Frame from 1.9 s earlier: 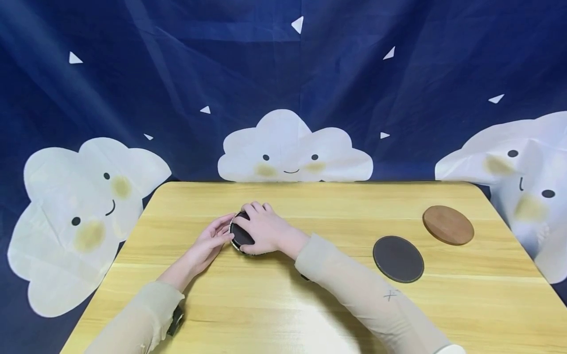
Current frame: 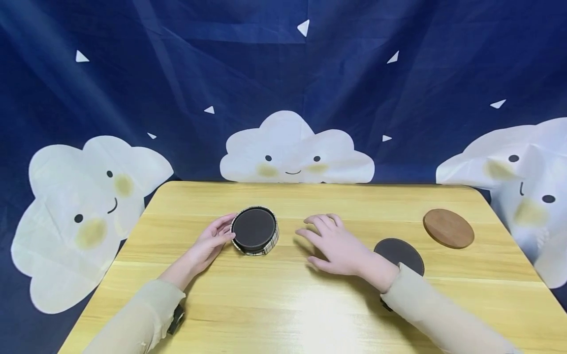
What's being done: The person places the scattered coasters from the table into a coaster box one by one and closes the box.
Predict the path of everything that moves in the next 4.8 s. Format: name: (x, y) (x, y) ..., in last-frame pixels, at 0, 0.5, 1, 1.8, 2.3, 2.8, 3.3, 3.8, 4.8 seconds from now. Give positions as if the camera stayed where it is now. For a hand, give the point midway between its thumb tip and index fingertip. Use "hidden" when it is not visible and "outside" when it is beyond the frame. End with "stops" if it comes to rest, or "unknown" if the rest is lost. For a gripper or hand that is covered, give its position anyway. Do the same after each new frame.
black round coaster: (400, 258) (400, 258) (399, 258) (398, 260) (398, 261) (395, 261) (381, 255) (360, 247) (319, 231)
right hand: (300, 246) (333, 252) (355, 256) (377, 262) (378, 260) (376, 263) (363, 259) (344, 250) (304, 237)

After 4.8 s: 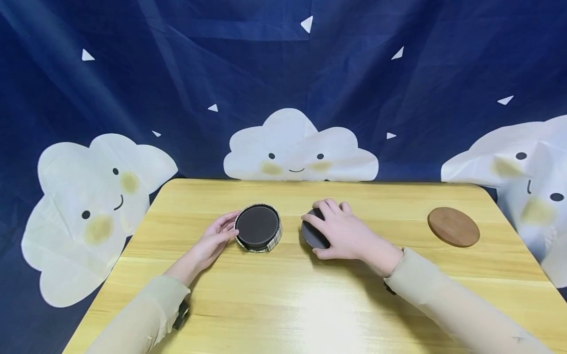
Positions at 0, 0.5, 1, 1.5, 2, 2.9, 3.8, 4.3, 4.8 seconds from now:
black round coaster: (322, 229) (296, 223) (273, 223) (261, 224) stops
right hand: (307, 235) (280, 228) (258, 228) (246, 228) (240, 230) (239, 229) (239, 230) (239, 229) (259, 220)

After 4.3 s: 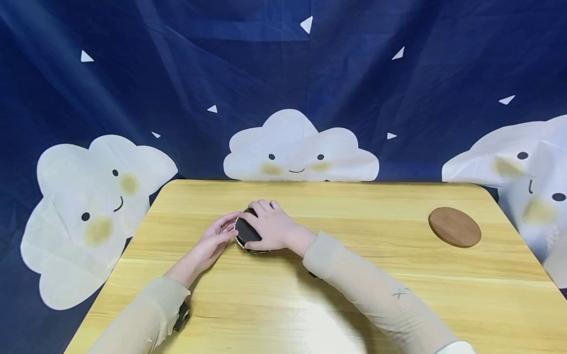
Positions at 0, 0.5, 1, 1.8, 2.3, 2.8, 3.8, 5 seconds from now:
brown round coaster: (455, 227) (455, 227) (455, 227) (455, 227) (454, 225) (453, 223) (446, 221) (374, 203)
right hand: (240, 231) (259, 221) (303, 206) (372, 202) (405, 209) (427, 217) (423, 218) (353, 201)

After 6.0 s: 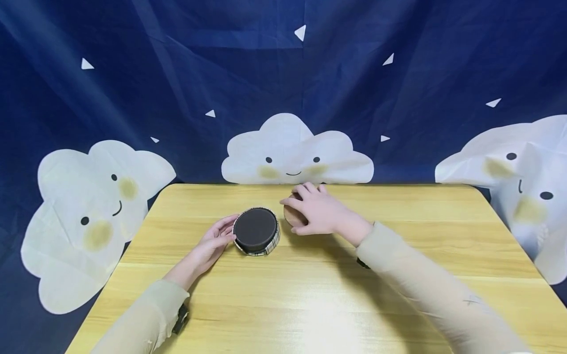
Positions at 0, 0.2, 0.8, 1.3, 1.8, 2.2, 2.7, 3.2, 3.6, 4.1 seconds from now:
brown round coaster: (304, 211) (293, 214) (270, 219) (257, 225) (254, 225) stops
right hand: (285, 216) (275, 218) (252, 225) (239, 232) (235, 233) stops

